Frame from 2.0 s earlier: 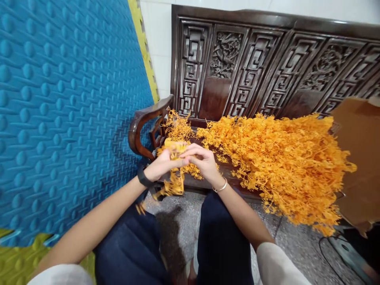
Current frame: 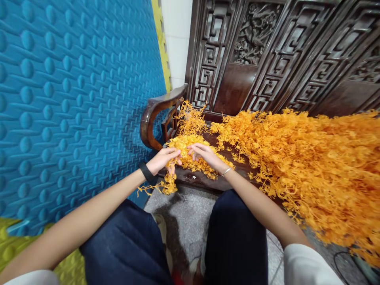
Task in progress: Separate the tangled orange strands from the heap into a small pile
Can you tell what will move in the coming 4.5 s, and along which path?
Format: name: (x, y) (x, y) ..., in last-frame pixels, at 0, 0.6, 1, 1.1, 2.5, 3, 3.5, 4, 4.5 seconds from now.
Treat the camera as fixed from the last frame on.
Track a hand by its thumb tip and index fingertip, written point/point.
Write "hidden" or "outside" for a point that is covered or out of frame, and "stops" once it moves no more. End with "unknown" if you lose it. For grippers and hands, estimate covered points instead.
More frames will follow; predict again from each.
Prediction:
orange artificial plant sprig: (169, 176) (182, 180) (168, 185) (168, 184) (169, 175) (172, 177) (175, 177) (169, 184) (179, 196)
left hand: (184, 152)/(180, 157) (190, 158)/(186, 158) (189, 155)/(188, 162) (188, 155)/(189, 160) (180, 152)/(174, 155) (177, 161)/(175, 157) (182, 158)/(180, 158) (185, 159)/(184, 164) (198, 172)/(195, 179)
right hand: (190, 149)/(186, 151) (185, 162)/(190, 158) (187, 153)/(193, 154) (186, 152)/(191, 154) (189, 154)/(187, 155) (189, 155)/(185, 153) (180, 161)/(185, 158) (185, 154)/(188, 148) (212, 133)/(218, 132)

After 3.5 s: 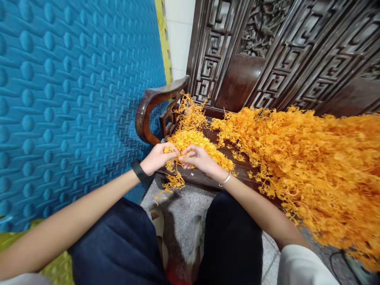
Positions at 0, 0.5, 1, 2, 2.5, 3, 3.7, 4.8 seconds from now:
orange artificial plant sprig: (173, 174) (166, 181) (176, 195) (179, 181) (162, 184) (170, 181) (175, 214) (164, 181)
left hand: (180, 155)/(179, 155) (184, 156)/(182, 161) (197, 170)/(194, 177) (187, 168)/(183, 163) (188, 160)/(182, 163) (187, 153)/(184, 159) (205, 195)/(200, 201) (189, 173)/(187, 171)
right hand: (179, 157)/(183, 155) (184, 150)/(188, 144) (213, 130)/(220, 129) (192, 149)/(188, 144) (180, 155)/(179, 151) (187, 140)/(189, 145) (201, 131)/(204, 131) (186, 163)/(186, 158)

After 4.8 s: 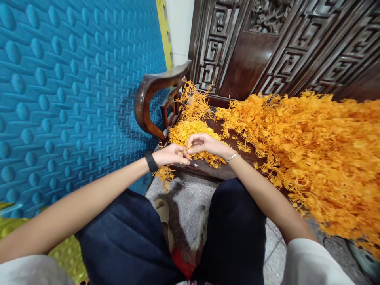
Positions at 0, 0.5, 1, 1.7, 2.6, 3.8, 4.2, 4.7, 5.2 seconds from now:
orange artificial plant sprig: (167, 171) (169, 171) (173, 171) (175, 169) (186, 216) (175, 178) (178, 174) (166, 182) (166, 172)
left hand: (192, 163)/(190, 162) (192, 154)/(191, 157) (194, 148)/(194, 153) (193, 143)/(192, 148) (219, 189)/(216, 199) (183, 142)/(184, 144) (183, 141)/(184, 149) (196, 143)/(192, 152) (188, 137)/(189, 147)
right hand: (189, 153)/(189, 148) (187, 146)/(191, 144) (191, 143)/(193, 141) (190, 135)/(195, 134) (190, 133)/(189, 132) (181, 158)/(177, 153) (175, 162)/(177, 158) (186, 139)/(193, 140) (182, 128)/(191, 133)

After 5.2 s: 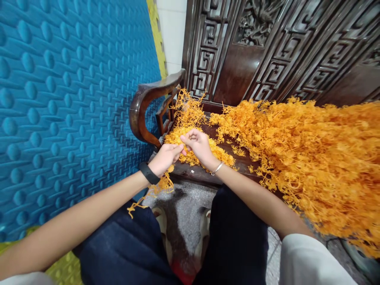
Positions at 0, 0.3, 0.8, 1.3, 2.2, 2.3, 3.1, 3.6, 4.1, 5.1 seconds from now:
orange artificial plant sprig: (163, 180) (164, 180) (166, 197) (176, 182) (180, 184) (177, 186) (186, 177) (165, 182) (173, 187) (181, 184)
left hand: (183, 145)/(185, 155) (183, 143)/(185, 152) (194, 156)/(189, 168) (188, 153)/(189, 162) (186, 147)/(186, 155) (186, 147)/(187, 155) (187, 138)/(191, 136) (189, 145)/(191, 150) (196, 152)/(193, 161) (203, 161)/(204, 170)
right hand: (178, 136)/(187, 140) (179, 134)/(186, 138) (210, 114)/(214, 119) (191, 135)/(196, 134) (187, 170)/(180, 160) (184, 180)/(176, 171) (190, 141)/(194, 139) (194, 133)/(200, 134) (204, 120)/(210, 122) (193, 134)/(194, 131)

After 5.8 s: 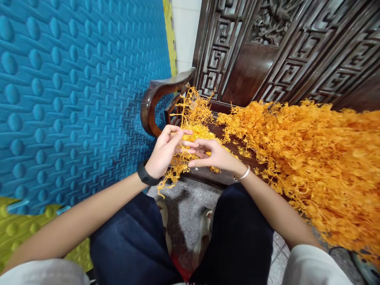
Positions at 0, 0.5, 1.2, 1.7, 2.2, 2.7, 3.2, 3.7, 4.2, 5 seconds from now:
orange artificial plant sprig: (177, 161) (217, 119) (178, 164) (166, 153) (171, 162) (168, 161) (173, 165) (171, 167) (172, 164) (176, 158)
left hand: (186, 131)/(182, 133) (182, 131)/(178, 126) (180, 122)/(192, 130) (146, 106)/(177, 115) (182, 146)/(169, 141) (186, 144)/(175, 144) (194, 147)/(186, 155) (192, 148)/(186, 157) (193, 142)/(187, 150) (186, 138)/(183, 141)
right hand: (189, 166)/(192, 157) (223, 117)/(215, 115) (199, 173)/(188, 176) (195, 159)/(180, 158) (187, 165)/(177, 164) (188, 146)/(188, 149) (199, 131)/(204, 136) (211, 129)/(214, 131) (197, 131)/(197, 131) (185, 141)/(190, 141)

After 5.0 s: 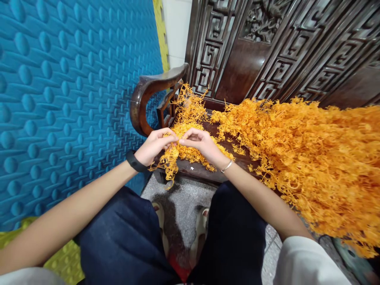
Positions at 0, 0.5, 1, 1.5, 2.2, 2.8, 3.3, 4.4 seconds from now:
orange artificial plant sprig: (170, 159) (166, 164) (167, 163) (173, 166) (164, 166) (173, 166) (200, 175) (190, 163)
left hand: (180, 138)/(177, 141) (184, 138)/(182, 142) (184, 139)/(180, 143) (187, 153)/(184, 149) (189, 159)/(180, 157) (191, 139)/(185, 145) (209, 173)/(203, 181) (195, 153)/(198, 143)
right hand: (179, 142)/(184, 140) (183, 131)/(189, 133) (208, 124)/(211, 122) (190, 130)/(189, 129) (174, 155)/(177, 152) (191, 127)/(195, 129) (226, 110)/(228, 116) (196, 129)/(196, 126)

